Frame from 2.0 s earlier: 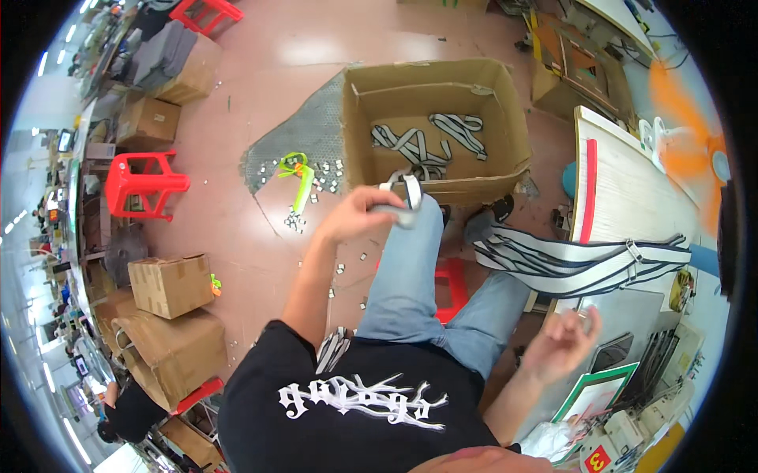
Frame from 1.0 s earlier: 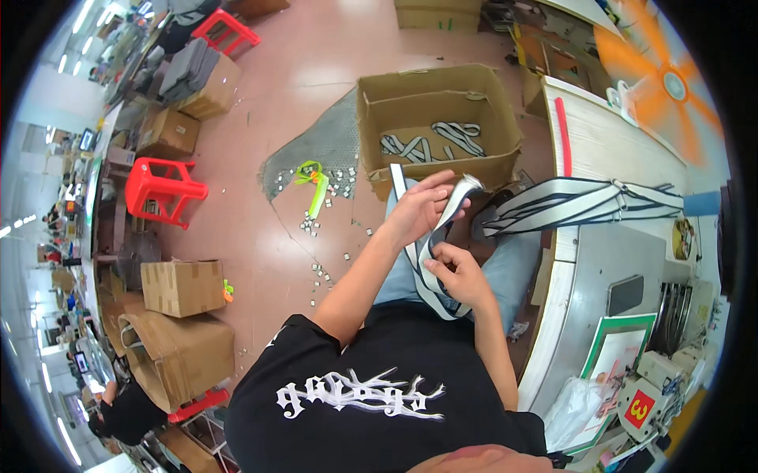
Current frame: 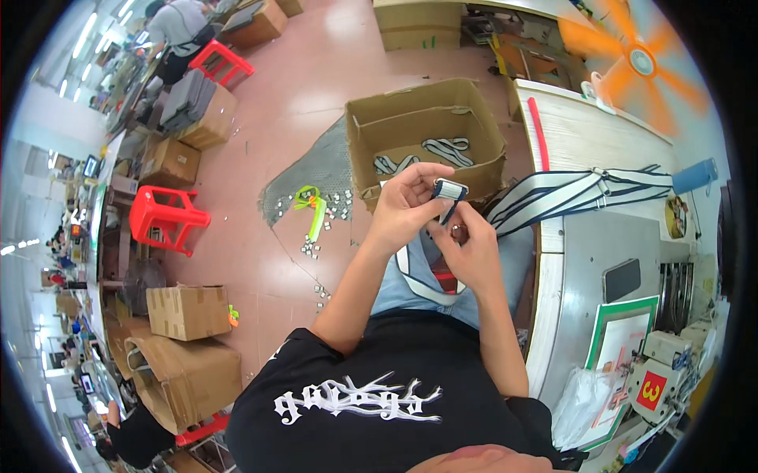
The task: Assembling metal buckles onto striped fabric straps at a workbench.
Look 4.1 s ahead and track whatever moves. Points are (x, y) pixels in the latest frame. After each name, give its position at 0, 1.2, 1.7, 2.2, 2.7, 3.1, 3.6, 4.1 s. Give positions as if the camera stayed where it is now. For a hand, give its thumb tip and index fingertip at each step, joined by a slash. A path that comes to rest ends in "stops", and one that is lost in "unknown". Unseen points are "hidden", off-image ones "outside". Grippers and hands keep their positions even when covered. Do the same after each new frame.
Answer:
white and navy striped strap with slider buckle: (426, 284) (424, 217) (470, 211) (468, 174) (469, 128) (396, 180) (446, 262) (429, 280)
left hand: (447, 203)/(448, 168) (306, 64)/(317, 59) (467, 183)/(490, 182) (473, 137)/(492, 143) (476, 17)/(500, 23) (384, 20)/(401, 32) (463, 244)/(462, 220) (437, 238)/(438, 224)
right hand: (435, 227)/(446, 211) (523, 400)/(530, 389) (493, 208)/(485, 211) (515, 225)/(519, 206) (455, 230)/(459, 229) (446, 280)/(460, 289) (472, 212)/(476, 229) (452, 261)/(443, 221)

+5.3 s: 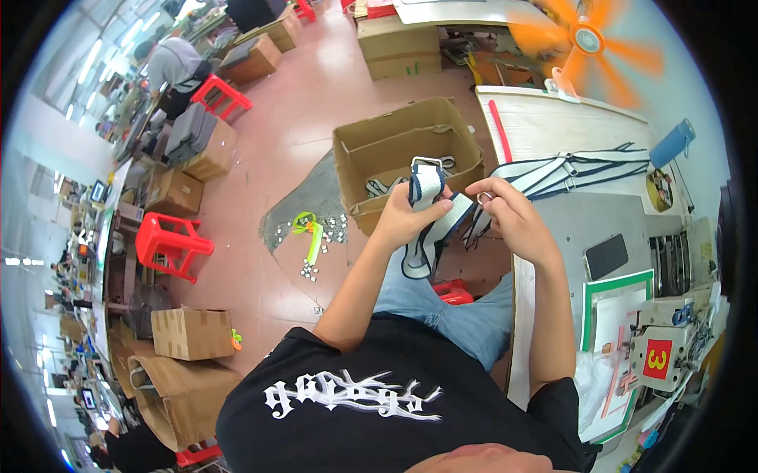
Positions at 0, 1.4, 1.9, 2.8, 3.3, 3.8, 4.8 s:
white and navy striped strap with slider buckle: (426, 231) (443, 231) (447, 233) (471, 212) (470, 202) (467, 215) (473, 212)
small metal ring buckle: (486, 199) (515, 188) hidden hidden hidden hidden hidden
left hand: (451, 207)/(447, 198) (465, 217)/(461, 210) (436, 178)/(457, 176) (459, 201)/(482, 181) (456, 207)/(478, 180) (463, 209)/(465, 206) (462, 211)/(464, 201)
right hand: (487, 203)/(475, 193) (498, 187)/(497, 181) (501, 203)/(502, 182) (484, 190)/(485, 179) (483, 196)/(480, 184) (478, 204)/(476, 194) (470, 212)/(476, 193)

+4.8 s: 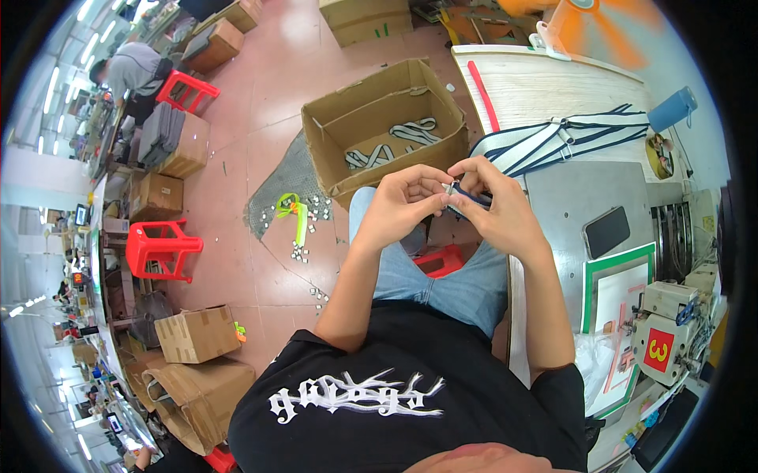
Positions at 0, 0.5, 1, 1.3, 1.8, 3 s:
white and navy striped strap with slider buckle: (459, 199) (443, 177) (425, 190) (417, 189) (362, 177) (409, 215)
left hand: (447, 197)/(449, 184) (359, 151)/(375, 134) (417, 160)/(442, 151) (404, 156)/(435, 155) (259, 129)/(277, 114) (359, 181)/(355, 185)
right hand: (456, 200)/(461, 177) (454, 203)/(458, 164) (423, 214)/(438, 189) (420, 213)/(436, 192) (422, 227)/(438, 213) (438, 247)/(437, 216)

